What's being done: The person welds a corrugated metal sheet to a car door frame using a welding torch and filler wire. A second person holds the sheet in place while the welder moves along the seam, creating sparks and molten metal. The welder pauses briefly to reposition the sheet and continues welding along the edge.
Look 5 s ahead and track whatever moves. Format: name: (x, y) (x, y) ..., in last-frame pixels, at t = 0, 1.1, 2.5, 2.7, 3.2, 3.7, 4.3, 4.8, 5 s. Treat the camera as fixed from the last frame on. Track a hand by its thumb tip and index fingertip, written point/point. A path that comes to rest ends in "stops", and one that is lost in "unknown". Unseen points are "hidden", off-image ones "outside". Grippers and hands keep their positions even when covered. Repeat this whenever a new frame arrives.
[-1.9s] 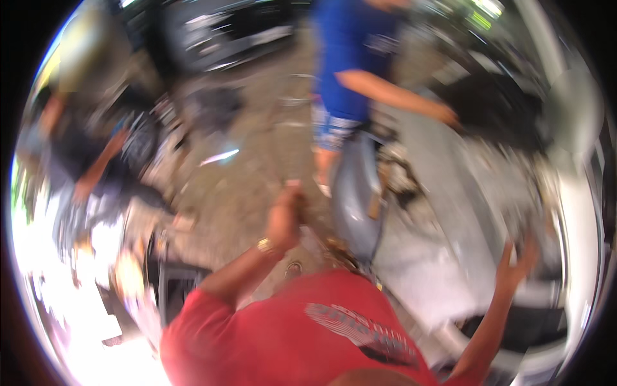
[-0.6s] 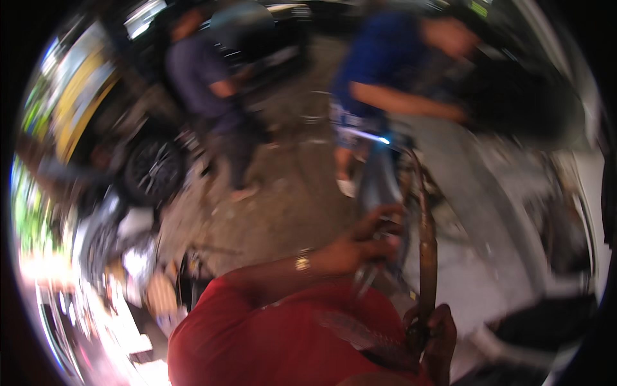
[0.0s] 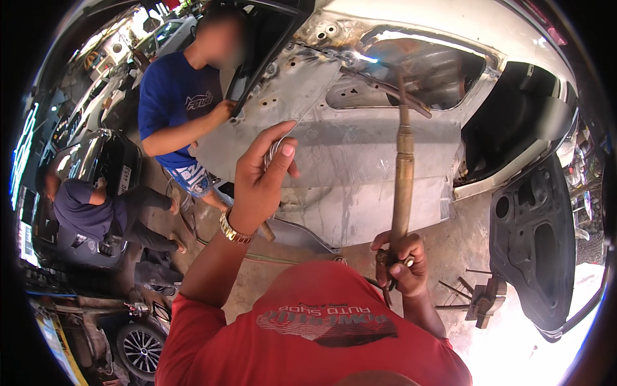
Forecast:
brass welding torch: (404, 172) (378, 158) stops
coil of filler wire: (277, 154) (268, 147) stops
left hand: (290, 145)/(292, 123) (282, 95)/(293, 91) (281, 94)/(292, 89) stops
right hand: (392, 267)/(402, 254) (367, 246)/(376, 240) (359, 249)/(376, 237) (359, 248)/(375, 238) (360, 246)/(375, 237) (358, 248)/(376, 236) (360, 246)/(376, 236) (365, 243)/(377, 236) (368, 241)/(377, 236)

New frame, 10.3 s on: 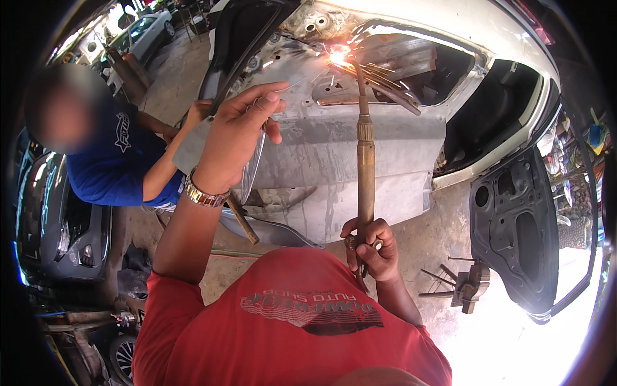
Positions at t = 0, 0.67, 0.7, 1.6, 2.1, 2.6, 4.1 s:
left hand: (275, 95)/(286, 88) (277, 93)/(288, 86) (278, 93)/(288, 86) (280, 94)/(290, 87) (281, 93)/(291, 86) (283, 91)/(294, 85) (291, 90)/(297, 84)

